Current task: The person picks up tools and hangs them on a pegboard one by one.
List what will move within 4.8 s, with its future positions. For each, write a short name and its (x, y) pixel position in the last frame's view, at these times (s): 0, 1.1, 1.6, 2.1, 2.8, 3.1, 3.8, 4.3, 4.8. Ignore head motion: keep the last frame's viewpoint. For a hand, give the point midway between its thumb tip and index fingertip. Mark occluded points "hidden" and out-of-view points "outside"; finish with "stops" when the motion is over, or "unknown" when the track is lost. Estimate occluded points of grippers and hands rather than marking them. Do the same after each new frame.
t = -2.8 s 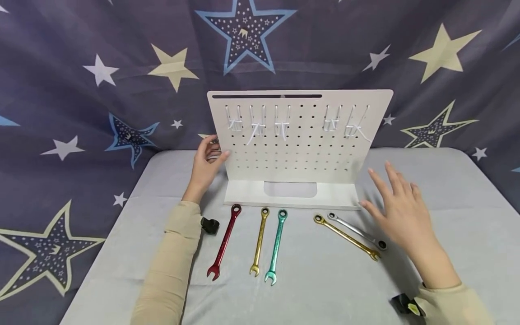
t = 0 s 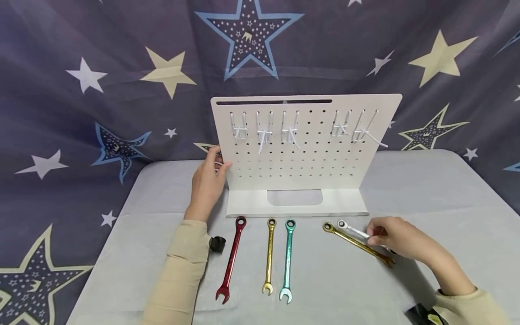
silver double-ring wrench: (365, 236) (374, 200) (383, 185) (392, 177) (389, 172) (384, 169) (371, 164) (365, 158) (362, 154)
right hand: (361, 241) (368, 206) (375, 192) (383, 184) (381, 178) (375, 175) (363, 169) (357, 163) (353, 159)

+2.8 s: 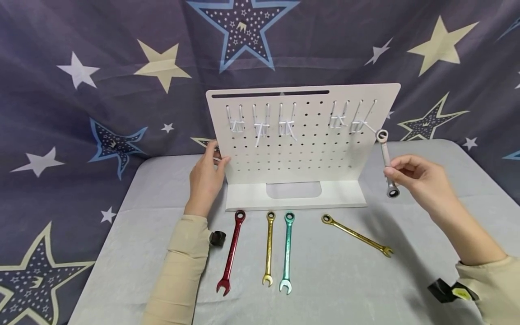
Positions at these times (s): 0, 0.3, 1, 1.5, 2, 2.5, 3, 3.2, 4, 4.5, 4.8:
silver double-ring wrench: (388, 163) (382, 161) (370, 156) (364, 150) (360, 146) (354, 144) stops
right hand: (379, 170) (373, 167) (361, 161) (355, 155) (351, 152) (348, 152) (354, 166) (352, 177) (347, 211) (346, 231) (348, 236)

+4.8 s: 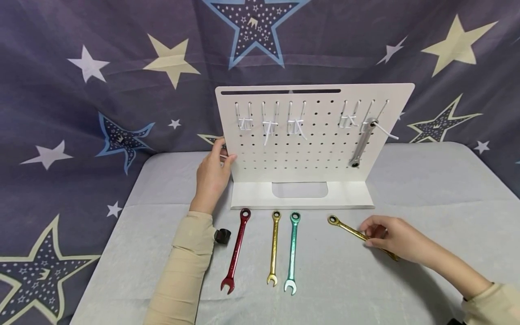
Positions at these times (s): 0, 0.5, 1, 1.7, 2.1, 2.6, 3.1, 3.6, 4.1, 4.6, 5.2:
gold combination wrench: (365, 238) (365, 240) (364, 239) (363, 233) (362, 221) (360, 206) (355, 195) (355, 183) (360, 169) (362, 161) (358, 158)
right hand: (355, 237) (354, 241) (355, 241) (355, 235) (354, 221) (353, 208) (346, 197) (347, 188) (352, 173) (354, 165) (350, 160)

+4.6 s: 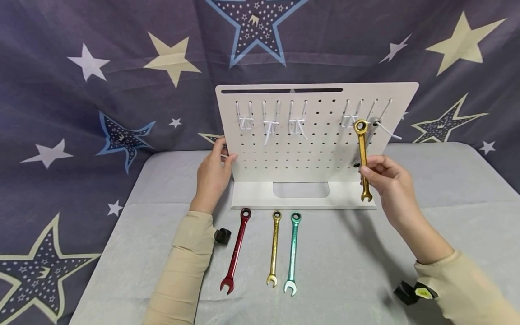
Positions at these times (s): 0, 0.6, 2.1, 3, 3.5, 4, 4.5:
gold combination wrench: (364, 162) (360, 158) (348, 148) (343, 143) stops
right hand: (356, 165) (352, 160) (339, 154) (357, 158) (375, 158) (381, 152) (379, 145)

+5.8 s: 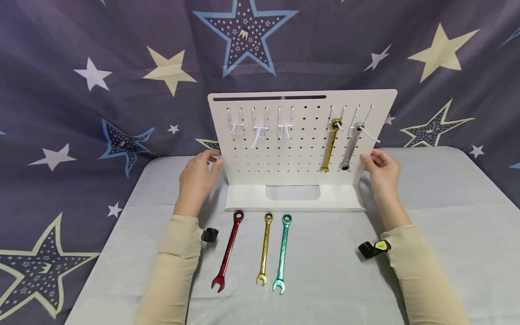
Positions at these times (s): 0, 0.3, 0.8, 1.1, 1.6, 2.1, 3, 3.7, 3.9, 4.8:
red combination wrench: (229, 250) (229, 250) (229, 250) (229, 250) (229, 250) (229, 249) (226, 246) (238, 240) (245, 235) (273, 211)
left hand: (216, 156) (217, 161) (227, 192) (223, 213) (227, 235) (230, 234) (230, 232) (245, 227) (251, 223) (275, 200)

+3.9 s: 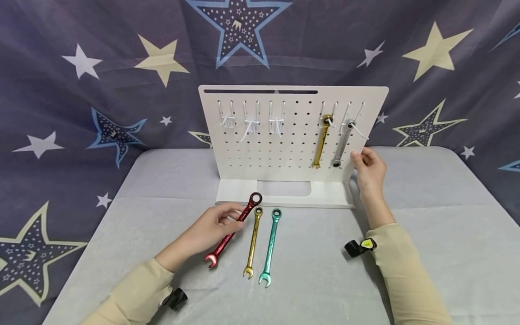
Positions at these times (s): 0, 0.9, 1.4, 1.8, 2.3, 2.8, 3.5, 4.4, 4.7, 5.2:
red combination wrench: (234, 229) (262, 206) (270, 187) (275, 173) (276, 168) (277, 159) (275, 154) (274, 150) stops
left hand: (241, 217) (265, 195) (271, 176) (274, 162) (275, 156) (276, 148) (273, 144) (270, 151) (269, 154) (268, 174)

